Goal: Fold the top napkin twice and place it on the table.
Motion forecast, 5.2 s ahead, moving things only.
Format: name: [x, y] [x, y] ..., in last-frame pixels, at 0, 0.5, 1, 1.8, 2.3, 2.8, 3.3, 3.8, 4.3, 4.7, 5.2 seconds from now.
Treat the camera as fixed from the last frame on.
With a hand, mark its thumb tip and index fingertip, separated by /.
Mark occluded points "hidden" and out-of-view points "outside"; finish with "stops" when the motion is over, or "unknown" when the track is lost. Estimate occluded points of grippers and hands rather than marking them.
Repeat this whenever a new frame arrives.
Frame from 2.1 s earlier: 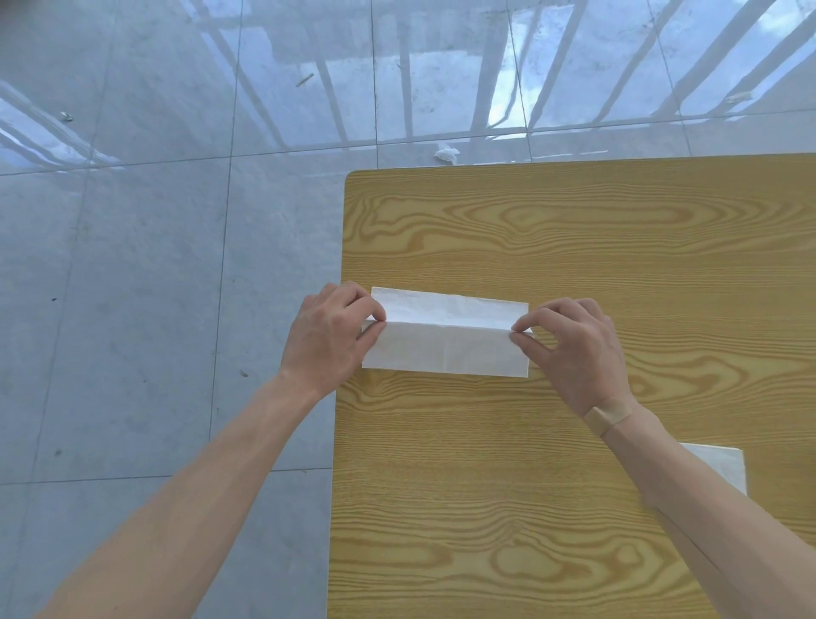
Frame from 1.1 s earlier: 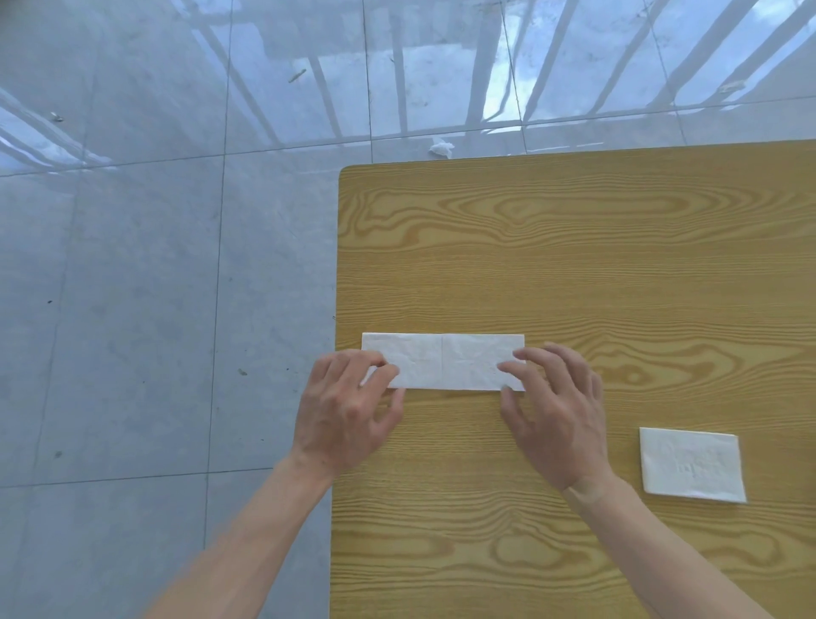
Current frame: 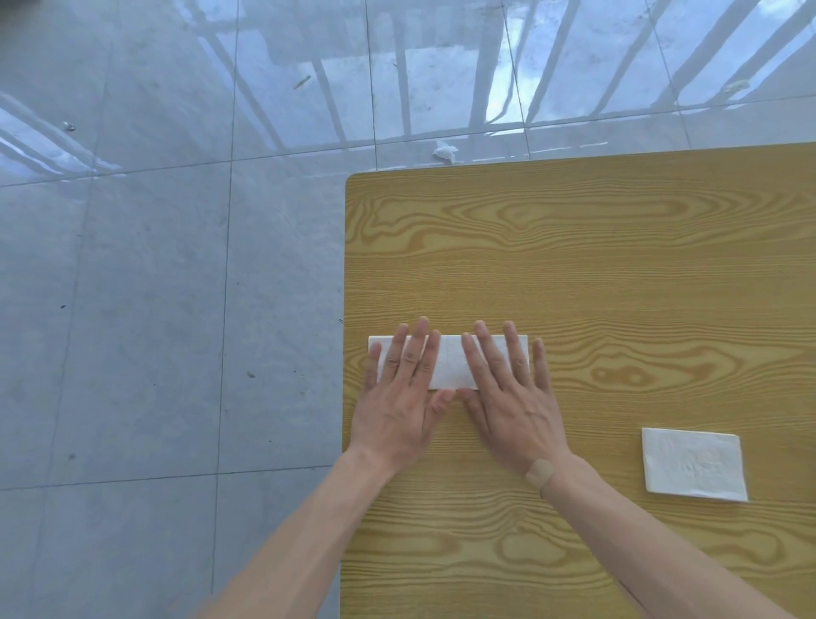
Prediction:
white paper napkin: [449, 361] [449, 361] [449, 361] [448, 361] [489, 358] [507, 357] [508, 356] [489, 362] stops
left hand: [449, 386]/[430, 335] [405, 382]/[390, 335] [394, 362]/[379, 320] [388, 356]/[375, 357] [469, 347]/[456, 344] [519, 357]/[506, 352] [511, 358]/[506, 358] [497, 403]/[476, 348] [473, 392]/[455, 337] [461, 346]/[460, 321] [455, 354]/[459, 340]
right hand: [463, 385]/[472, 338] [494, 378]/[517, 333] [513, 408]/[547, 359] [516, 416]/[553, 369] [515, 415]/[550, 367] [515, 414]/[549, 368] [514, 414]/[548, 368] [495, 398]/[509, 346] [502, 388]/[518, 339] [499, 361]/[508, 323] [500, 364]/[499, 332]

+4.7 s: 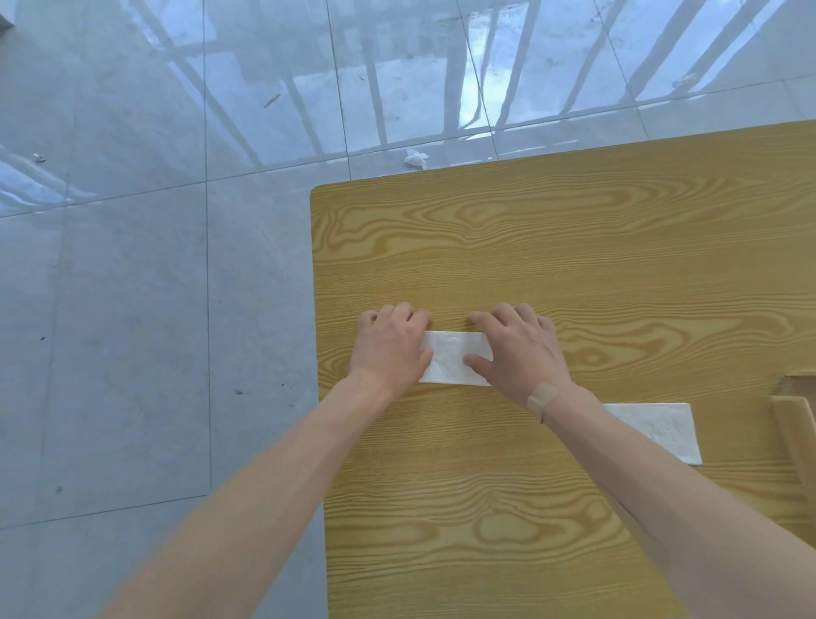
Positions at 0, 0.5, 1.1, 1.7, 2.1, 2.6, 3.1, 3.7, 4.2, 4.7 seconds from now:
white paper napkin: [453, 357] [454, 361] [459, 377] [529, 409] [628, 420] [688, 423] [661, 438] [651, 434] stops
left hand: [429, 342]/[427, 319] [423, 350]/[426, 336] [426, 359]/[428, 355] [482, 400]/[485, 397] [580, 416]/[577, 411] [641, 421]/[629, 417] [617, 437]/[617, 435] [612, 433]/[609, 434] stops
right hand: [466, 354]/[472, 316] [467, 356]/[464, 325] [482, 368]/[484, 364] [564, 400]/[567, 387] [681, 426]/[684, 416] [741, 423]/[739, 424] [699, 437]/[704, 437] [686, 435]/[697, 439] stops

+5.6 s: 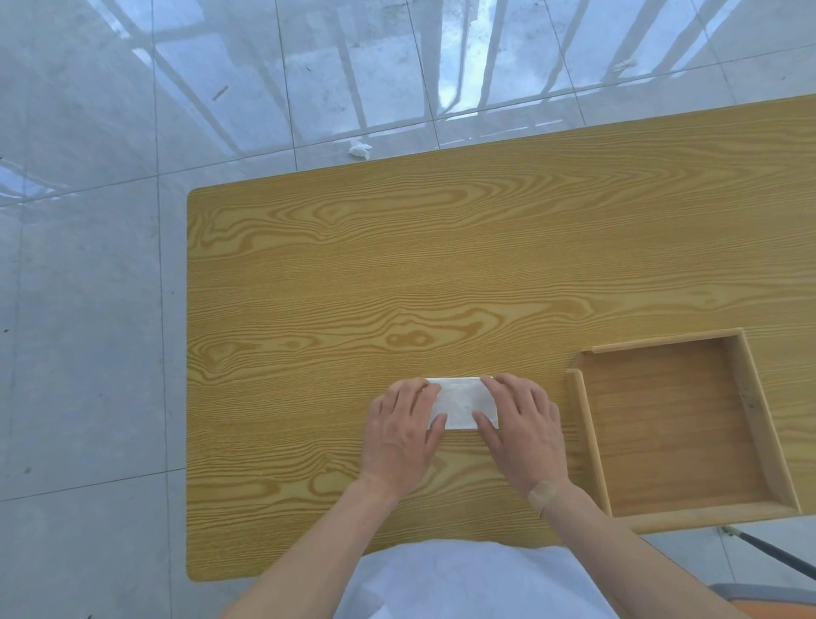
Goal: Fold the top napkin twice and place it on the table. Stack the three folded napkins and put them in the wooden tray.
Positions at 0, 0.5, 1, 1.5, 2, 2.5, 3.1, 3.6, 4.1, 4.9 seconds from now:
white paper napkin: [462, 403] [459, 403] [458, 417] [457, 427] [457, 432] [511, 454] [733, 538] [811, 526] [725, 461] [677, 433]
stack of folded white napkins: [462, 405] [459, 405] [458, 413] [457, 428] [456, 433] [512, 466] [765, 568] outside [753, 474] [698, 438]
left hand: [440, 412]/[432, 387] [446, 401]/[436, 368] [428, 414]/[432, 406] [423, 432]/[429, 420] [426, 433]/[424, 429] [468, 443]/[480, 441] [689, 515]/[699, 512] [747, 506]/[758, 504] [674, 454]/[683, 454] [640, 432]/[638, 432]
right hand: [479, 414]/[490, 381] [466, 406]/[475, 375] [476, 415]/[473, 401] [480, 439]/[478, 426] [482, 439]/[483, 433] [552, 464]/[555, 450] [791, 565]/[787, 548] outside [765, 462]/[768, 455] [717, 430]/[708, 423]

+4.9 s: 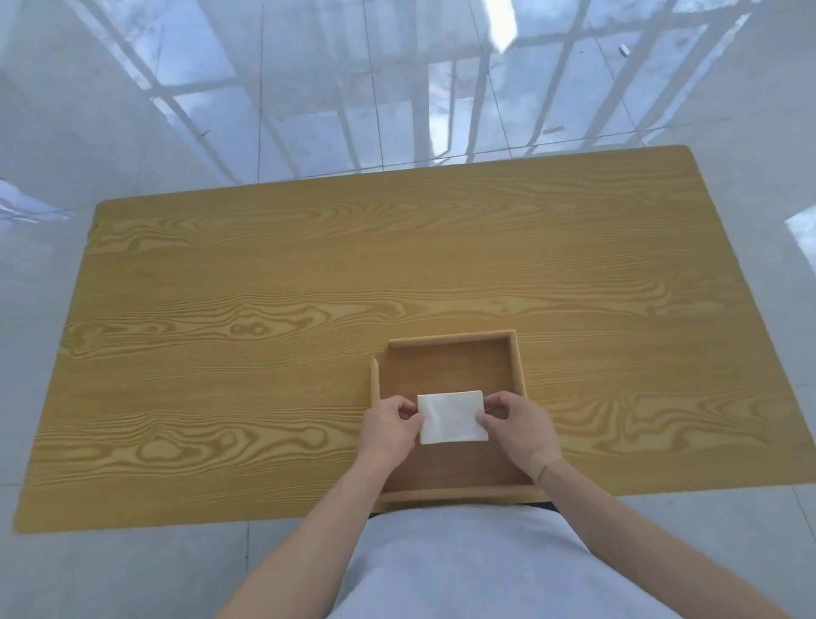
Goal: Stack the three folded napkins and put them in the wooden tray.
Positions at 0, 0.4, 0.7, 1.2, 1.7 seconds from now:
left hand: [418, 413]/[419, 414] [414, 409]/[415, 409] [421, 405]/[411, 388] [421, 438]/[414, 387] [422, 445]/[415, 395]
right hand: [481, 414]/[479, 409] [480, 407]/[478, 404] [472, 422]/[481, 384] [475, 442]/[478, 387] [480, 450]/[483, 397]

